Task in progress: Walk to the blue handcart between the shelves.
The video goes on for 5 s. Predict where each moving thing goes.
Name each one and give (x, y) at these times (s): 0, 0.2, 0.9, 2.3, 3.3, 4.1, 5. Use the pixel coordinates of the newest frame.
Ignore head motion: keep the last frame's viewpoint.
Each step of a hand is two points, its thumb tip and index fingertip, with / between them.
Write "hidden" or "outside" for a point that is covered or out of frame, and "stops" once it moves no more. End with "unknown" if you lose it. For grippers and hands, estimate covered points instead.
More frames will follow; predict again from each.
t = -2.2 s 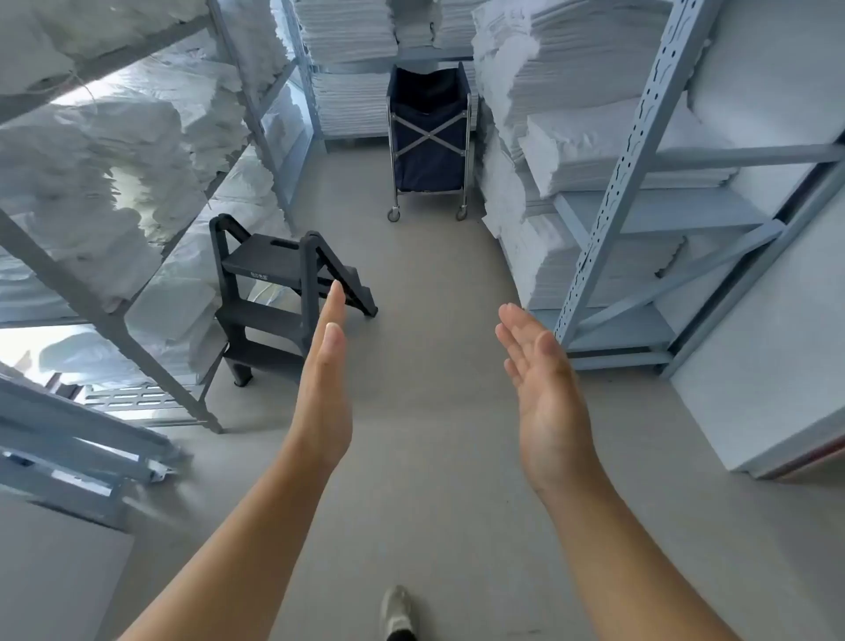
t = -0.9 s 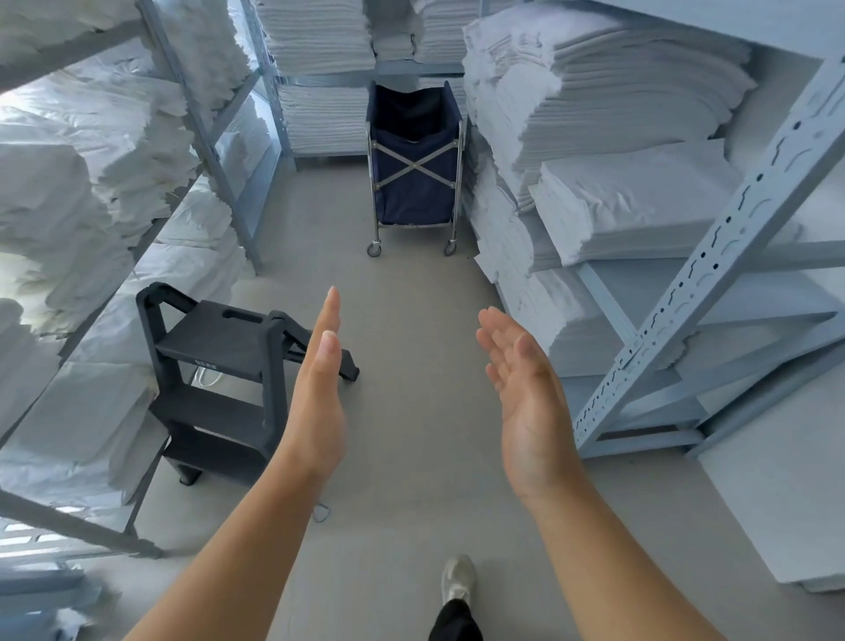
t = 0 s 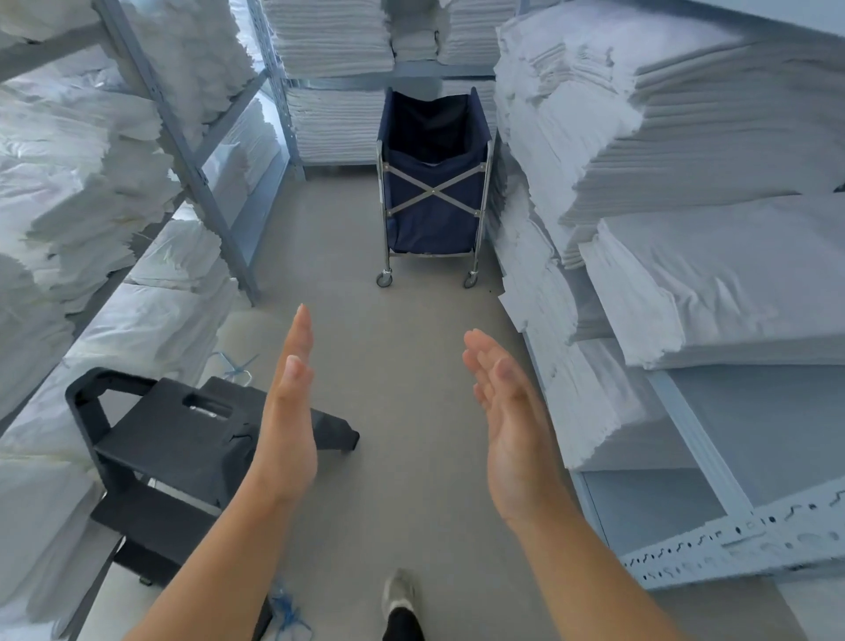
left hand: (299, 350)/(310, 304) (293, 279)/(303, 248) (291, 185)/(299, 179) (311, 108)/(308, 108) (302, 73)/(299, 75) (290, 62)/(287, 68) (257, 45)/(258, 52)
right hand: (501, 363)/(465, 330) (450, 278)/(430, 265) (403, 187)/(392, 186) (385, 101)/(377, 106) (356, 67)/(350, 73) (335, 57)/(330, 68) (297, 36)/(298, 47)

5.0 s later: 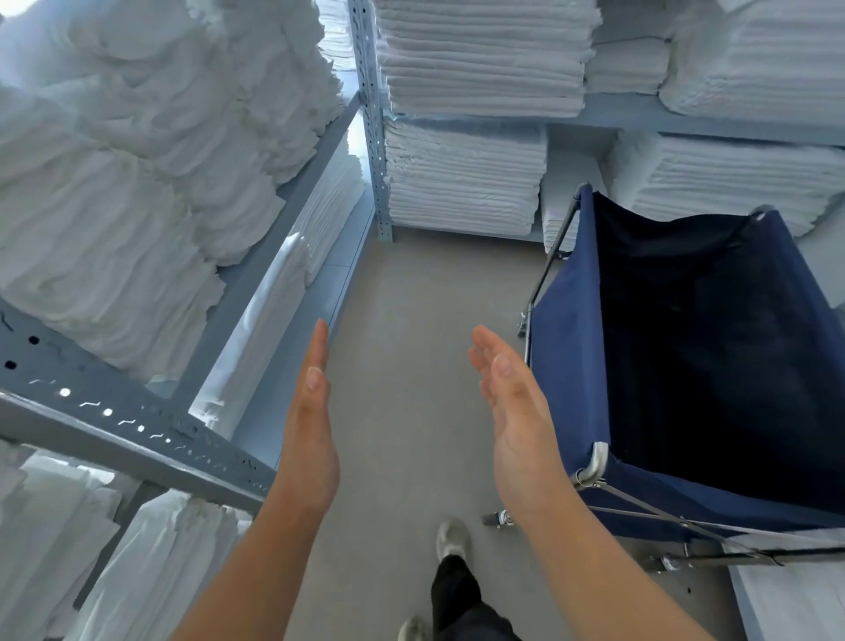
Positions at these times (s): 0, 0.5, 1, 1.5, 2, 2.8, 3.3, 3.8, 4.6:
left hand: (316, 368)/(326, 322) (371, 214)/(368, 205) (397, 145)/(397, 141) (406, 76)/(413, 75) (441, 46)/(448, 49) (562, 13)/(565, 21) (606, 28)/(611, 37) outside/(663, 12) (772, 20)/(789, 60)
right hand: (501, 365)/(476, 326) (498, 213)/(478, 216) (501, 144)/(487, 155) (482, 65)/(480, 76) (505, 46)/(505, 57) (598, 22)/(598, 34) (645, 26)/(650, 39) (671, 22)/(682, 36) (745, 78)/(766, 94)

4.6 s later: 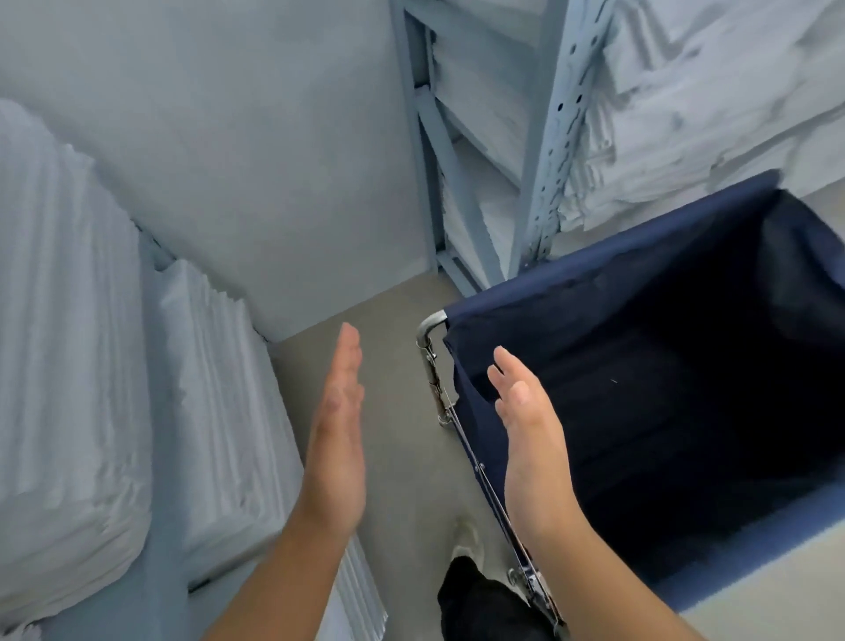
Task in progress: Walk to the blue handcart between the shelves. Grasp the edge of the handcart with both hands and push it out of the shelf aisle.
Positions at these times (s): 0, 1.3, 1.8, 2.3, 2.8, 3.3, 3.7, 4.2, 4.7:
navy blue fabric handcart: (654, 403) (648, 352) (649, 362) (681, 356) (715, 352) (750, 342) (784, 321) (834, 290) outside
left hand: (348, 383)/(354, 326) (490, 330)/(501, 299) (483, 342)/(499, 304) (513, 338)/(531, 295) (547, 334)/(558, 293) (582, 324)/(587, 281) (614, 311)/(617, 269) (656, 292)/(654, 254) (687, 280)/(680, 245)
right hand: (515, 392)/(498, 343) (599, 527)/(658, 553) (601, 555)/(665, 585) (637, 547)/(705, 577) (672, 524)/(746, 556) (717, 503)/(792, 533) (765, 482)/(837, 513) (814, 461)/outside outside

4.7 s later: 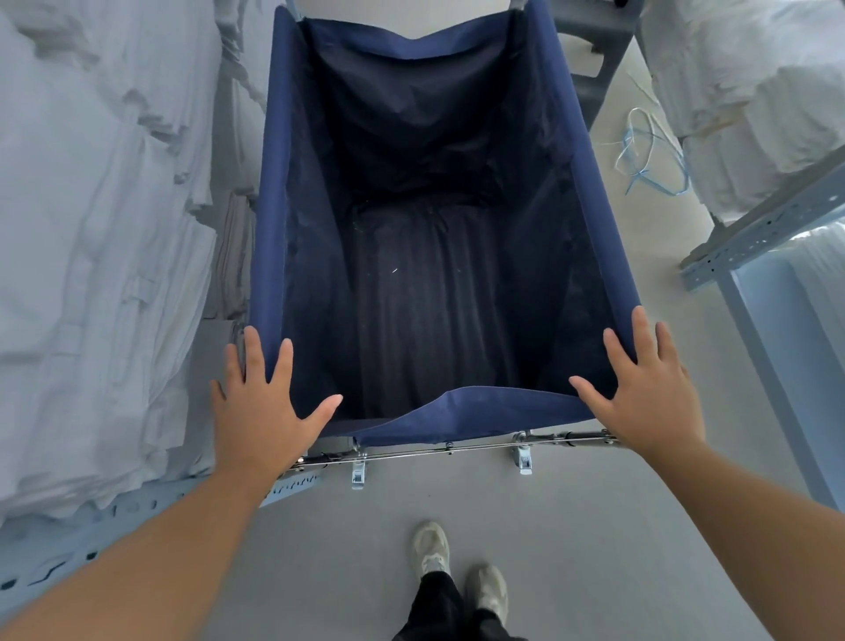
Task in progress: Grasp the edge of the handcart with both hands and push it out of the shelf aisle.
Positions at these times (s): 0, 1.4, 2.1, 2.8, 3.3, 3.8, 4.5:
navy blue fabric handcart: (429, 238) (439, 137) (436, 94) (423, 45) (415, 12) outside outside
left hand: (336, 389)/(284, 344) (348, 283)/(297, 238) (350, 233)/(300, 191) (346, 173)/(301, 138) (346, 113)/(303, 103) (348, 93)/(307, 76) (347, 75)/(308, 47)
right hand: (579, 376)/(613, 338) (567, 260)/(594, 235) (558, 209)/(584, 188) (539, 157)/(564, 136) (527, 118)/(554, 97) (525, 86)/(551, 69) (522, 62)/(544, 42)

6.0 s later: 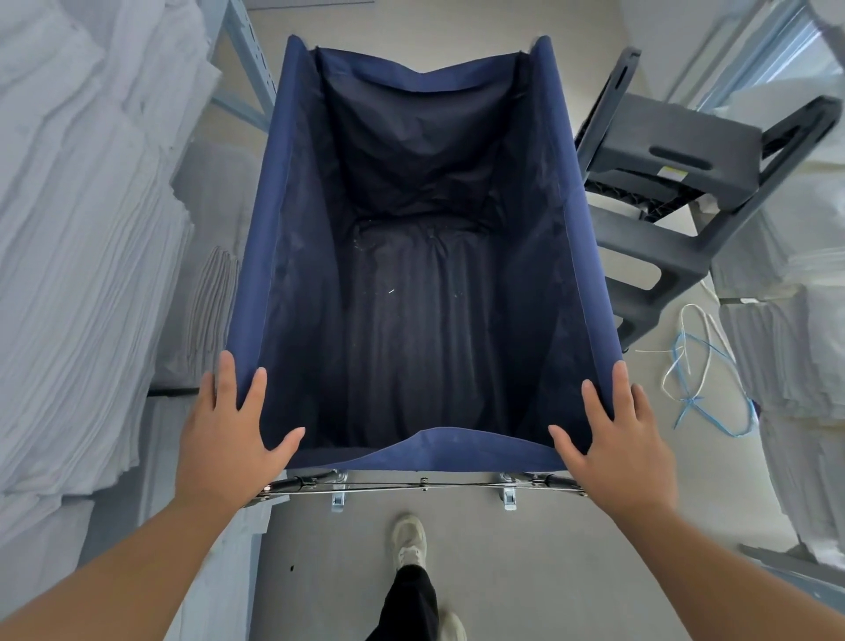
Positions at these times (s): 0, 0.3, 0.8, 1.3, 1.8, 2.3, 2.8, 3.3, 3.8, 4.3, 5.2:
navy blue fabric handcart: (422, 264) (418, 237) (418, 214) (424, 189) (430, 152) (433, 116) (430, 91) (423, 58) (416, 27) (420, 14) outside
left hand: (298, 430)/(257, 375) (301, 399)/(264, 345) (305, 371)/(273, 318) (314, 342)/(282, 292) (325, 296)/(292, 249) (330, 248)/(295, 208) (336, 201)/(297, 174) (331, 162)/(296, 138) (329, 124)/(296, 106) (330, 107)/(301, 91) (347, 58)/(321, 43)
right hand: (556, 433)/(590, 394) (552, 397)/(584, 361) (549, 364)/(582, 330) (551, 332)/(583, 300) (551, 286)/(580, 261) (542, 247)/(570, 221) (533, 219)/(560, 193) (520, 180)/(547, 158) (509, 147)/(536, 128) (506, 132)/(534, 115) (510, 91)/(534, 73)

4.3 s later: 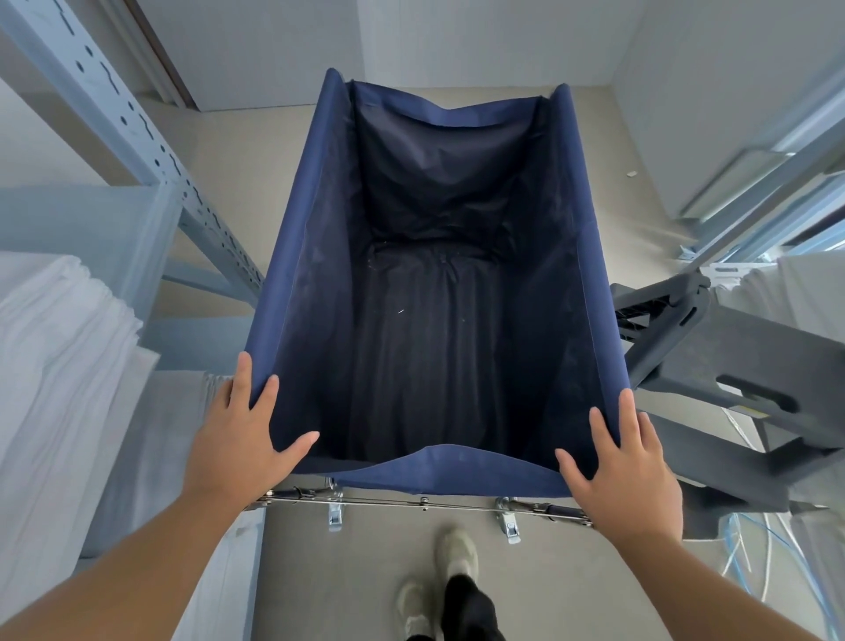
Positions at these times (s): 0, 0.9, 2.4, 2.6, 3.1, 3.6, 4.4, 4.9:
navy blue fabric handcart: (436, 286) (454, 206) (485, 104) (488, 89) (493, 55) (507, 39) (538, 14) outside
left hand: (312, 432)/(271, 387) (336, 328)/(301, 293) (382, 191)/(354, 162) (389, 172)/(361, 145) (400, 128)/(376, 105) (413, 98)/(390, 83) (439, 70)/(423, 51) (460, 45)/(444, 27)
right hand: (563, 455)/(597, 420) (557, 368)/(587, 338) (566, 227)/(592, 207) (566, 208)/(593, 189) (561, 170)/(588, 157) (561, 152)/(589, 141) (576, 117)/(603, 109) (591, 84)/(617, 80)

